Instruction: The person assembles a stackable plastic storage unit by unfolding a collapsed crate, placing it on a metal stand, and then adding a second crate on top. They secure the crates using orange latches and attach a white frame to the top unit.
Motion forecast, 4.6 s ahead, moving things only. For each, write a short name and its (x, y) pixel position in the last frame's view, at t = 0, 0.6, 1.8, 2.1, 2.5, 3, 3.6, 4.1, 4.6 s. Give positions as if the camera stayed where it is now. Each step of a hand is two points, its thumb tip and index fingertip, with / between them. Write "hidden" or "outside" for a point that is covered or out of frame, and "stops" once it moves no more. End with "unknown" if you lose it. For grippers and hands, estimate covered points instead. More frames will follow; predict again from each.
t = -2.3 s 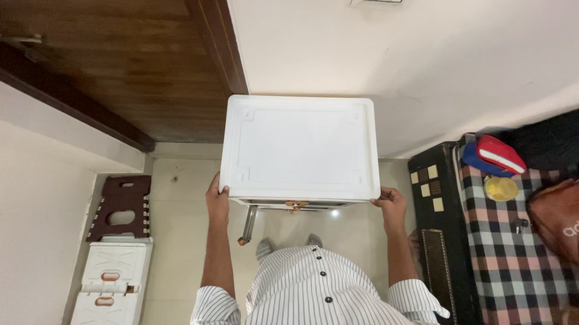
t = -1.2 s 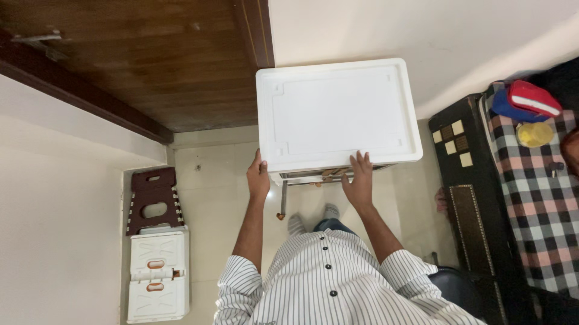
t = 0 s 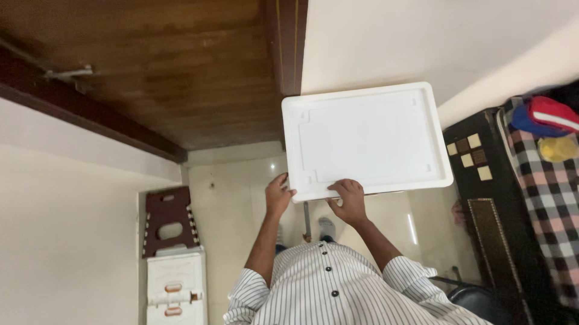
left hand: (295, 190)/(288, 173) (296, 187)/(293, 174) (359, 213)/(355, 196) (394, 221)/(393, 207) (428, 222)/(421, 209) (463, 204)/(457, 194) (491, 160)/(482, 155) (502, 132)/(495, 125) (495, 151)/(488, 143)
right hand: (329, 200)/(331, 189) (331, 201)/(346, 202) (431, 239)/(416, 230) (468, 260)/(452, 250) (503, 276)/(487, 264) (542, 263)/(522, 252) (572, 200)/(548, 196) (564, 133)/(549, 135) (529, 120)/(518, 121)

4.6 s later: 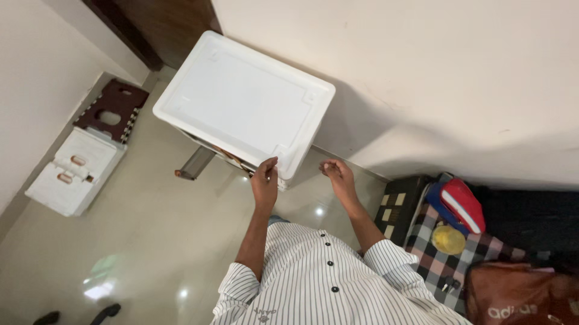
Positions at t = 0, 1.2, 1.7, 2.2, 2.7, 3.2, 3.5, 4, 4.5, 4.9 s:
white rectangular plastic lid: (247, 102) (246, 103) (241, 107) (233, 124) (241, 136) (238, 140) (239, 138) (237, 143) (246, 143) (247, 147)
left hand: (274, 167)/(275, 157) (261, 167)/(244, 160) (270, 169)/(268, 161) (300, 148)/(295, 140) (319, 141)/(312, 134) (320, 144)/(314, 135) (320, 144)/(314, 134) (258, 178)/(240, 174) (251, 177)/(232, 171) (249, 174)/(223, 176)
right hand: (327, 165)/(324, 162) (287, 161)/(290, 160) (293, 154)/(302, 147) (326, 119)/(326, 115) (331, 110)/(329, 112) (329, 113)/(326, 109) (330, 114)/(322, 103) (311, 121)/(299, 109) stops

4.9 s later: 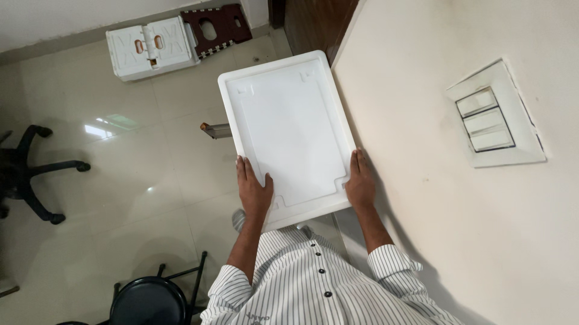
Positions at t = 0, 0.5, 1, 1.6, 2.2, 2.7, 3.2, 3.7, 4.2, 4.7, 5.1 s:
white rectangular plastic lid: (289, 139) (291, 139) (309, 137) (352, 125) (352, 125) (352, 125) (352, 125) (352, 125) (352, 125) hidden hidden
left hand: (266, 175)/(244, 159) (260, 172)/(239, 157) (261, 180)/(247, 161) (170, 181)/(161, 164) (94, 182)/(93, 166) (67, 139)/(70, 127) (67, 99)/(75, 91) (36, 64)/(46, 57) (32, 41)/(40, 35) (46, 25)/(54, 21) (72, 34)/(81, 33)
right hand: (355, 175)/(355, 152) (349, 170)/(349, 150) (343, 167)/(354, 154) (257, 160)/(264, 145) (172, 143)/(177, 132) (150, 94)/(155, 86) (140, 66)/(144, 58) (104, 47)/(111, 40) (106, 26)/(113, 22) (123, 18)/(128, 14) (128, 32)/(131, 31)

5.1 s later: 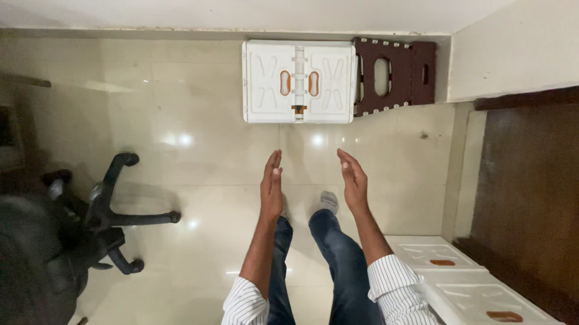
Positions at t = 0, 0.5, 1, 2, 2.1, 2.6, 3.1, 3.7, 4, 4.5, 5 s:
white collapsible crate with orange handles: (299, 82) (299, 82) (278, 104) (255, 119) (251, 117) (247, 121) (261, 120) (277, 114) (279, 115) (283, 115) (286, 113)
left hand: (275, 168)/(274, 152) (255, 148)/(254, 141) (268, 141)/(259, 134) (264, 157)/(256, 145) (263, 159)/(256, 146) (263, 162)/(250, 151) (257, 161)/(255, 155) (227, 157)/(219, 148) (218, 154)/(204, 147) (230, 153)/(213, 142) (231, 153)/(220, 143)
right hand: (345, 164)/(341, 152) (296, 152)/(296, 141) (286, 150)/(278, 140) (282, 145)/(283, 142) (286, 143)/(289, 141) (311, 135)/(318, 127) (293, 145)/(291, 140) (293, 157)/(299, 146) (291, 154)/(298, 144) (294, 168)/(293, 161) (295, 171)/(288, 157)

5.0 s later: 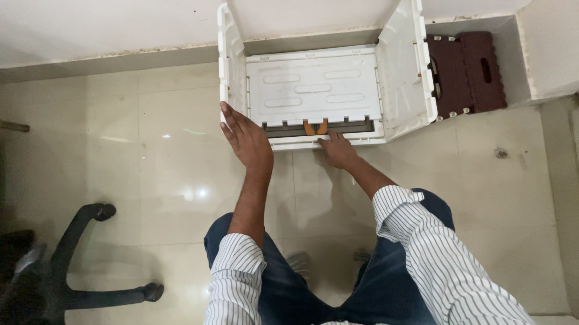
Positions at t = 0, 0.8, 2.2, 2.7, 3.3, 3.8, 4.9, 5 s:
white collapsible crate with orange handles: (315, 93) (314, 97) (317, 129) (319, 140) (321, 148) (320, 151) (323, 145) (320, 145)
left hand: (245, 126)/(230, 110) (276, 132)/(244, 119) (268, 133)/(256, 134) (270, 140)/(277, 122) (263, 135)/(273, 126) (263, 133)/(272, 122) (250, 112)/(242, 109) (247, 109)/(238, 99)
right hand: (328, 158)/(318, 140) (324, 161)/(322, 153) (343, 146)/(342, 148) (348, 116)/(360, 122) (356, 115)/(363, 116) (339, 131)/(337, 116) (365, 97)/(380, 88) (367, 91)/(381, 80)

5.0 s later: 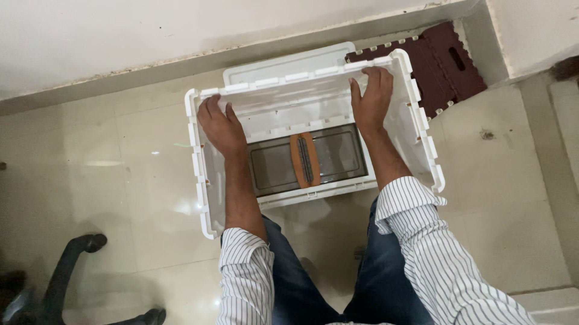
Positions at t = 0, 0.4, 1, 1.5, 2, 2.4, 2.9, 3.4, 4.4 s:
white collapsible crate with orange handles: (306, 138) (303, 138) (303, 135) (304, 132) (305, 132) (306, 129) (303, 125) (304, 114) (308, 115)
left hand: (229, 105)/(218, 95) (224, 113)/(209, 94) (216, 116)/(201, 91) (226, 118)/(217, 87) (225, 112)/(217, 102) (215, 134)/(214, 122) (216, 131)/(225, 130) (216, 112)/(216, 104) (221, 132)/(208, 119)
right hand: (351, 81)/(364, 69) (358, 84)/(367, 61) (365, 84)/(381, 61) (363, 90)/(378, 59) (365, 86)/(384, 66) (369, 79)/(396, 65) (363, 90)/(389, 76) (366, 89)/(377, 74) (377, 93)/(407, 93)

